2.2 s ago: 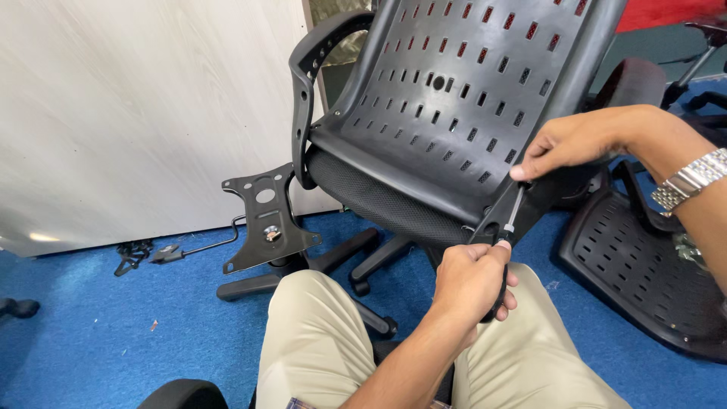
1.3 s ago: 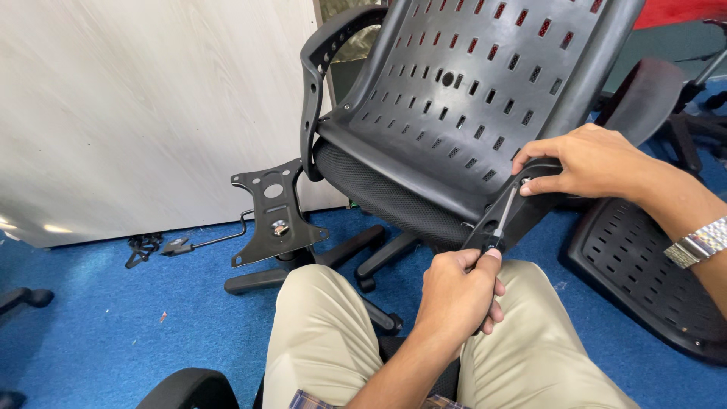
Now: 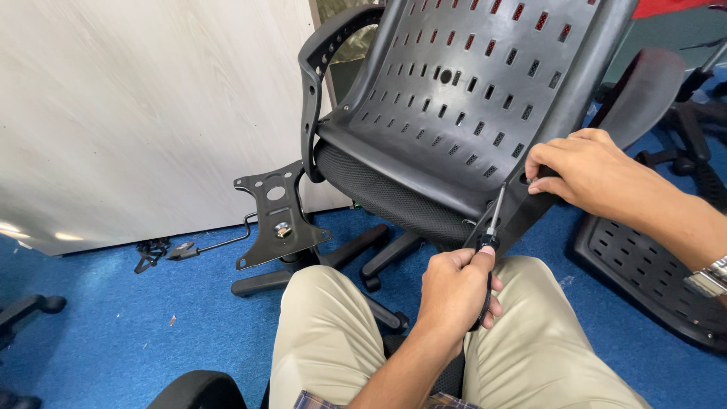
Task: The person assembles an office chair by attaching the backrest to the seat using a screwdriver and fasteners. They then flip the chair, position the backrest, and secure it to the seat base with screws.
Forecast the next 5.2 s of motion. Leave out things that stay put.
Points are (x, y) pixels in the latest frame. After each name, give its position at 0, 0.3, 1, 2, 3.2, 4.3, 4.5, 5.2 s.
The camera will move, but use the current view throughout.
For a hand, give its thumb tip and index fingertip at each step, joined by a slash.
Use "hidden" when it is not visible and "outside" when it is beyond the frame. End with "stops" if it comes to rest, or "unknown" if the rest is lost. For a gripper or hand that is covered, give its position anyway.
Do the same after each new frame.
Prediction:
black-handled screwdriver: (488, 242) (482, 242) (350, 230) (324, 235) (258, 240) (361, 132) (395, 74) outside
small silver screw: (530, 181) (481, 200) (392, 235) hidden hidden (337, 154) (358, 91) outside
small silver screw: (283, 229) (283, 229) (283, 229) (274, 245) hidden (309, 137) (328, 62) outside
left hand: (490, 248)/(501, 278) (484, 247)/(495, 277) (351, 236)/(362, 241) (284, 255)/(285, 250) (201, 262)/(195, 257) (315, 152)/(317, 157) (337, 84)/(337, 91) outside
right hand: (527, 192)/(536, 176) (523, 192)/(529, 182) (390, 225)/(384, 237) (310, 239)/(318, 249) (245, 256)/(257, 259) (339, 150)/(341, 144) (365, 90)/(366, 89) outside/(400, 13)

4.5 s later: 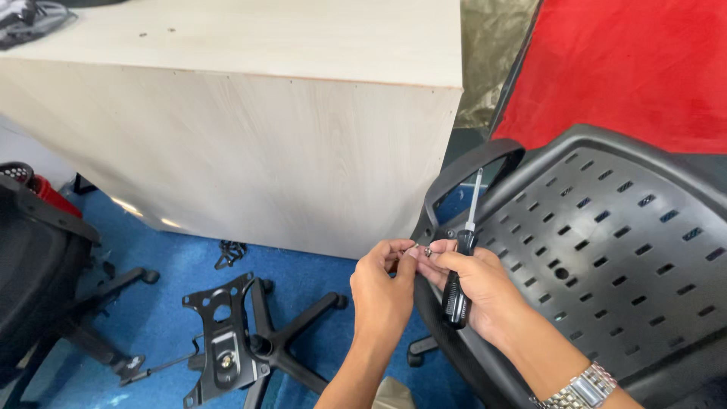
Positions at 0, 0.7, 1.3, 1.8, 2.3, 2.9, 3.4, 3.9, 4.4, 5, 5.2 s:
black-handled screwdriver: (465, 247) (524, 231) (536, 217) (503, 206) (439, 179) (355, 133) (333, 127) (299, 115) (301, 117) (243, 96) (228, 93)
small silver screw: (427, 251) (474, 205) (501, 188) (474, 174) (410, 146) (295, 91) (238, 76) (185, 68) (161, 65) stops
small silver screw: (409, 249) (473, 198) (497, 180) (473, 168) hidden hidden hidden hidden hidden (168, 57) (168, 57)
left hand: (411, 251)/(407, 248) (488, 202)/(486, 190) (515, 178)/(518, 172) (496, 164)/(481, 157) (421, 124)/(416, 131) (280, 70)/(283, 77) (233, 58)/(232, 66) (182, 55)/(179, 58) (167, 51)/(157, 54) (180, 41)/(171, 45) (177, 33)/(169, 37)
right hand: (434, 254)/(435, 251) (503, 211)/(484, 214) (527, 179)/(512, 174) (502, 163)/(490, 174) (431, 130)/(422, 146) (292, 67)/(295, 80) (274, 67)/(279, 81) (256, 57)/(264, 69) (256, 54)/(261, 64) (205, 51)/(217, 39) (190, 49)/(202, 39)

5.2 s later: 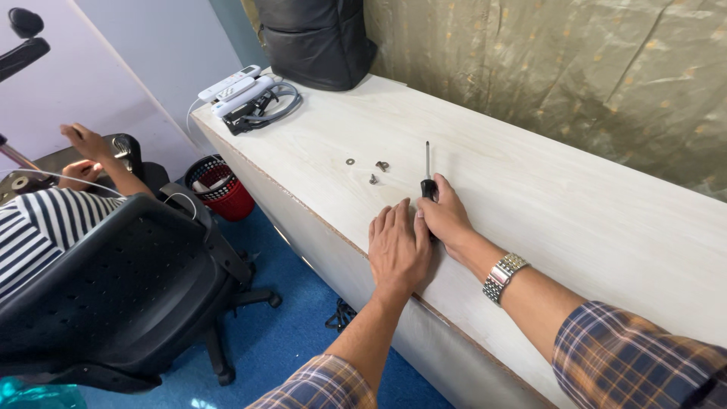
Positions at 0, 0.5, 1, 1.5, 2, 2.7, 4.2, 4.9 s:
black-handled screwdriver: (428, 189) (400, 182) (426, 214) stops
left hand: (421, 214)/(405, 199) (404, 210)/(382, 188) (490, 278)/(439, 224) outside outside unknown
right hand: (420, 199)/(436, 175) (458, 238)/(464, 215) (534, 309)/(557, 279) outside outside unknown

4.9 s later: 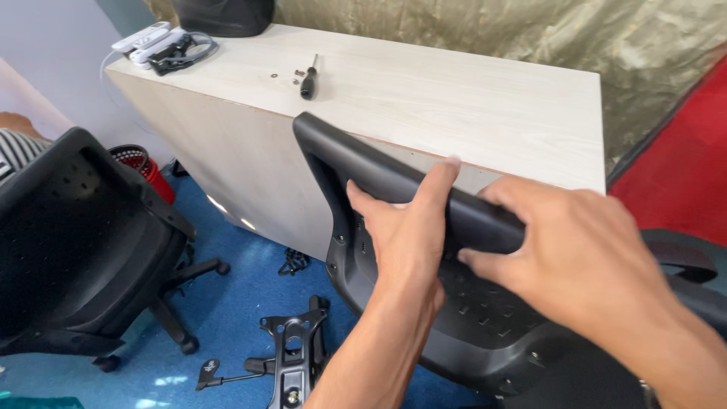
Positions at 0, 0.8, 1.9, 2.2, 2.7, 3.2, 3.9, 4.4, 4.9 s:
black perforated chair backrest: (454, 267) (291, 229) (318, 235) (297, 253) (295, 258) (300, 239) (316, 240) (303, 247) (315, 238)
left hand: (437, 166)/(354, 184) (265, 163)/(257, 144) (356, 168)/(333, 199) (317, 206)/(307, 216) (303, 236)/(297, 239) (326, 228)/(317, 231) (364, 232)/(347, 230) (323, 231)/(315, 238) (323, 222)/(309, 233)
right hand: (476, 262)/(500, 210) (327, 305)/(318, 247) (363, 200)/(368, 188) (341, 204)/(339, 184) (326, 260)/(330, 242) (345, 263)/(350, 249) (361, 248)/(369, 234) (344, 263)/(347, 246) (313, 242)/(317, 239)

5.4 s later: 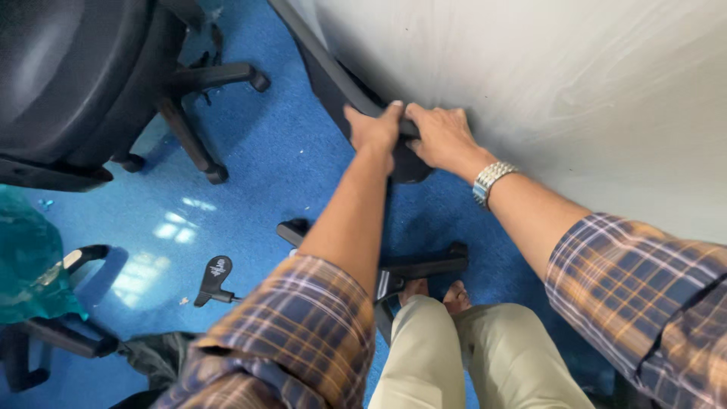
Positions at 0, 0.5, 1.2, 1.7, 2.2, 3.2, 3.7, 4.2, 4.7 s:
black perforated chair backrest: (352, 102) (356, 99) (337, 151) stops
left hand: (397, 101)/(344, 102) (406, 103)/(366, 97) (434, 136)/(429, 132) (625, 277)/(617, 274) outside outside outside outside outside
right hand: (415, 138)/(414, 116) (415, 130)/(416, 85) (455, 222)/(458, 195) (586, 391)/(597, 369) outside outside outside outside outside

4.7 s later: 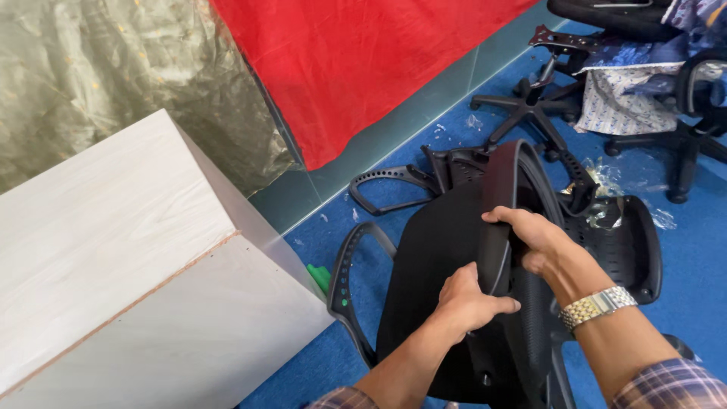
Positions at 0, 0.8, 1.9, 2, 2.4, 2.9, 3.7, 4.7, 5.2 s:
black office chair seat with armrests and base: (466, 290) (486, 309) (471, 300) (473, 306) (454, 274) (331, 219) (214, 230) (162, 248) (158, 250)
left hand: (516, 309)/(492, 287) (510, 268)/(503, 263) outside outside outside outside outside outside (234, 398)/(251, 393)
right hand: (485, 215)/(486, 224) (574, 333)/(562, 336) (491, 243)/(487, 251) (498, 231)/(495, 242) (526, 151)/(527, 172) (280, 59)/(300, 67) (19, 148)/(35, 133) outside outside

